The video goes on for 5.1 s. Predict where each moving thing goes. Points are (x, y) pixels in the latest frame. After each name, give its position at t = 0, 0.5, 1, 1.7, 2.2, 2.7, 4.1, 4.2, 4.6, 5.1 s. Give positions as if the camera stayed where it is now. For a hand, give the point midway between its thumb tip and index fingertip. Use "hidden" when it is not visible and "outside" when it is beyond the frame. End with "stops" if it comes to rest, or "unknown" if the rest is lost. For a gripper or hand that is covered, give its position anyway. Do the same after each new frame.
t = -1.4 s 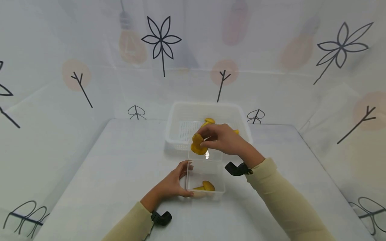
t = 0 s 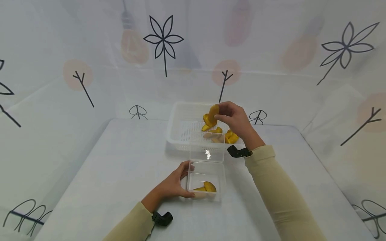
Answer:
yellow toy mushroom: (212, 116) (214, 117) (213, 121) (208, 124) (194, 132) stops
right hand: (221, 112) (224, 114) (223, 118) (221, 124) (222, 125) (225, 127) (226, 145) (225, 148) (219, 158) (215, 168)

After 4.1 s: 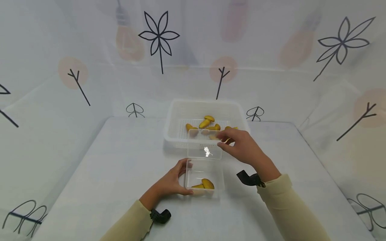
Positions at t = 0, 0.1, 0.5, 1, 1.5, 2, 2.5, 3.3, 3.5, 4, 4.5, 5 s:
yellow toy mushroom: (204, 185) (204, 185) (204, 185) (204, 185) (204, 185) (204, 185) (204, 185) (203, 185) (203, 185) (201, 181) (200, 174) (199, 165)
right hand: (223, 143) (221, 146) (216, 155) (212, 165) (208, 172) (206, 180) (208, 186) (209, 188) (208, 187) (209, 183) (209, 175) (209, 167)

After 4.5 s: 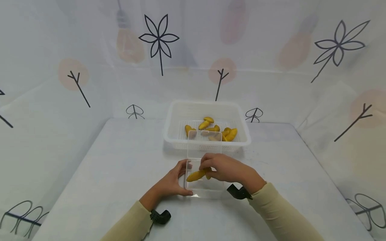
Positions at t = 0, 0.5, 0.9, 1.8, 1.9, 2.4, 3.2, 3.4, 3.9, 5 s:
yellow toy mushroom: (200, 175) (198, 165) (199, 154) (205, 128) (207, 125) (210, 117) (216, 110) (218, 110) (221, 114) (222, 127)
right hand: (209, 176) (209, 168) (212, 157) (219, 132) (221, 129) (223, 120) (228, 112) (229, 111) (231, 114) (231, 123)

